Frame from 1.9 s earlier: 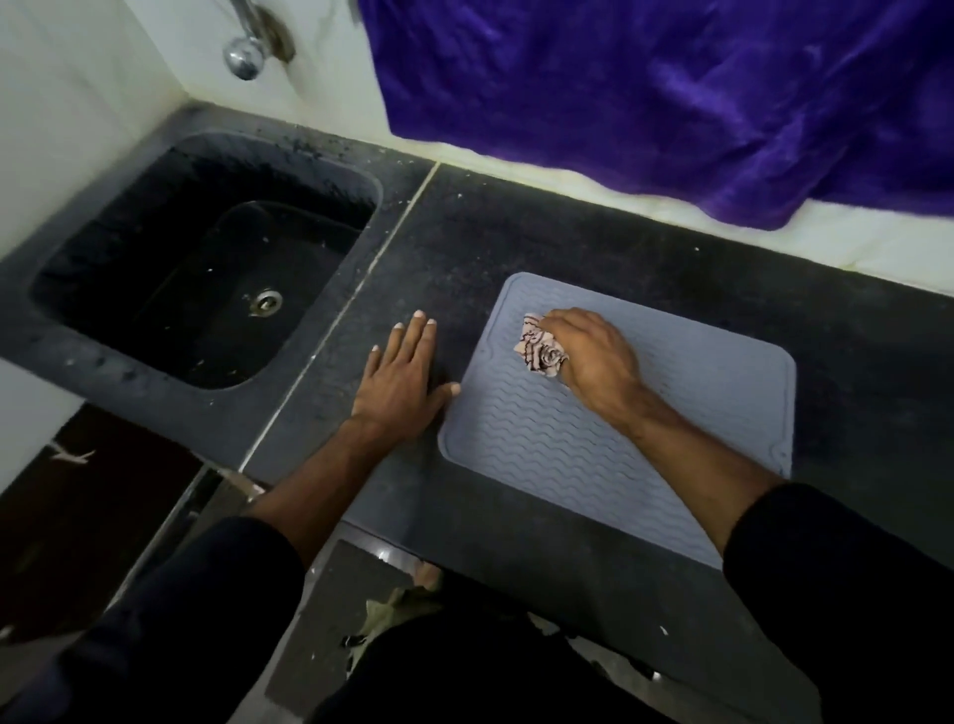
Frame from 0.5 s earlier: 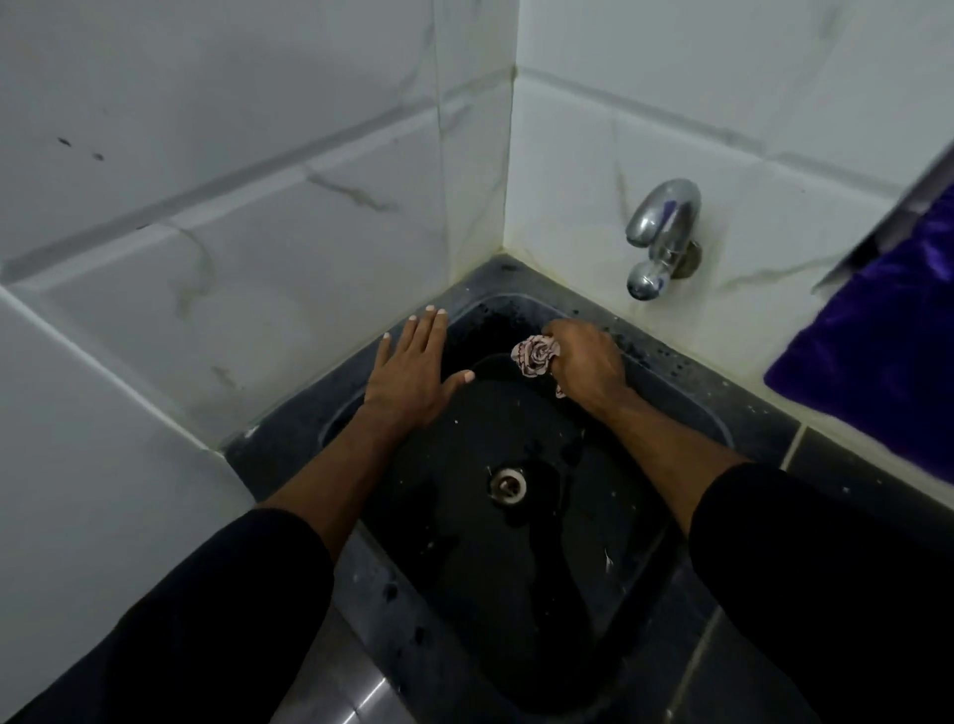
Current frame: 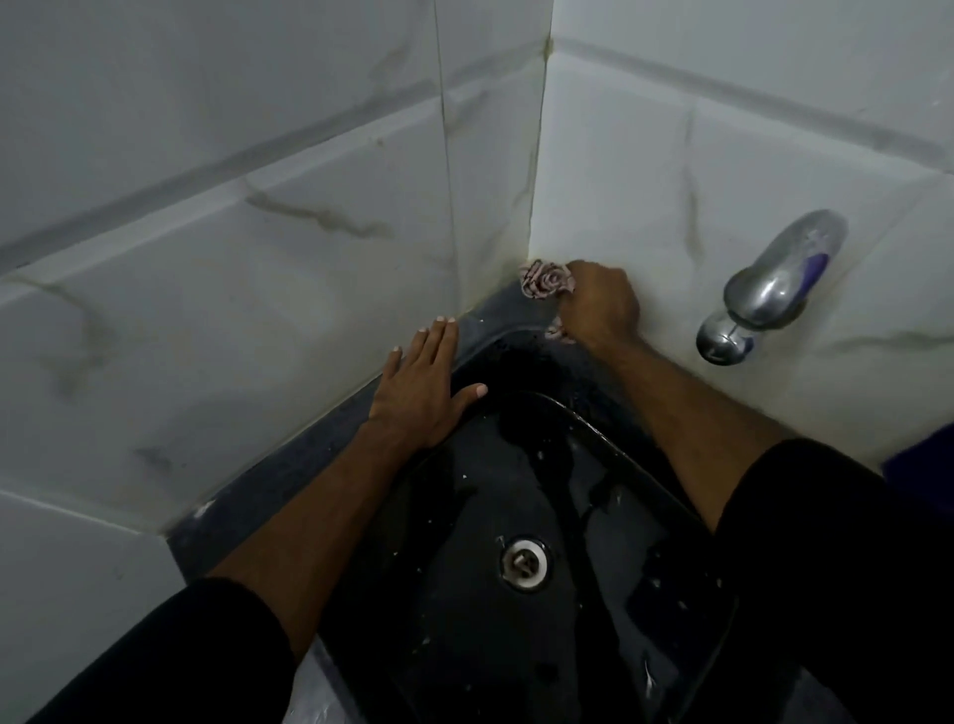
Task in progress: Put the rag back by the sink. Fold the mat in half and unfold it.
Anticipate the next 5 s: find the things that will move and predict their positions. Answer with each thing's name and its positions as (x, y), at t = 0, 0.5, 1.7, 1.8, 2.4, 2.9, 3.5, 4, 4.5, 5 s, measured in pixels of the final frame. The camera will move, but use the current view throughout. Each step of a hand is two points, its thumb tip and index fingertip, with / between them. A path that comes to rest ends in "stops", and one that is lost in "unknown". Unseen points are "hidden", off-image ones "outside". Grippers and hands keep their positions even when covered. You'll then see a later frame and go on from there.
patterned pink rag: (549, 282) (526, 303) stops
left hand: (483, 380)/(448, 317) (492, 393)/(460, 330) (652, 621)/(606, 494) (740, 719)/(686, 563) outside outside outside outside unknown
right hand: (573, 296)/(568, 288) (538, 344)/(529, 303) (719, 597)/(752, 521) (815, 700)/(856, 614) outside unknown

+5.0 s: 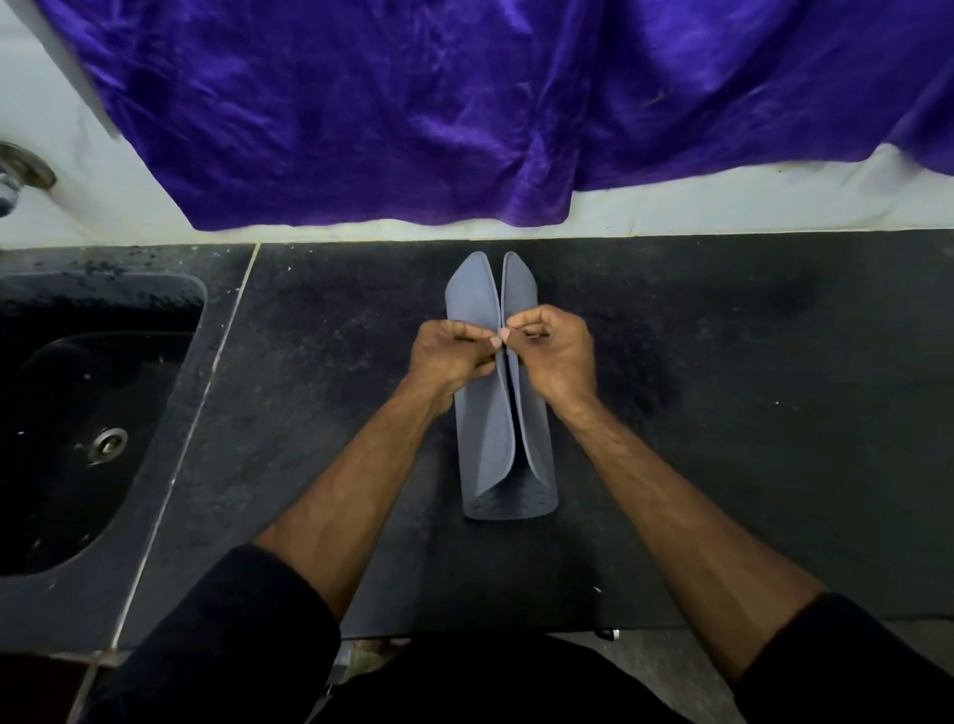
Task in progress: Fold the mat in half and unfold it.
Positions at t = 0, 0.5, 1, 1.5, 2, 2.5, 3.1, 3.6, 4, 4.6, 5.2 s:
gray silicone mat: (504, 406) (505, 405) (515, 390) (361, 330) (282, 327) (292, 334) (325, 380) (323, 380) (311, 393) stops
left hand: (498, 342)/(496, 342) (500, 355)/(504, 347) (458, 311)/(463, 303) (213, 255)/(228, 206) (143, 277)/(165, 275) (175, 294)/(193, 287) (189, 337)/(199, 313) (289, 460)/(272, 389) (279, 479)/(259, 401) stops
right hand: (506, 328)/(509, 323) (503, 337)/(511, 328) (488, 308)/(499, 298) (339, 266)/(339, 254) (247, 270)/(238, 256) (264, 282)/(255, 274) (307, 420)/(330, 375) (328, 420)/(366, 364) (324, 432)/(357, 373) stops

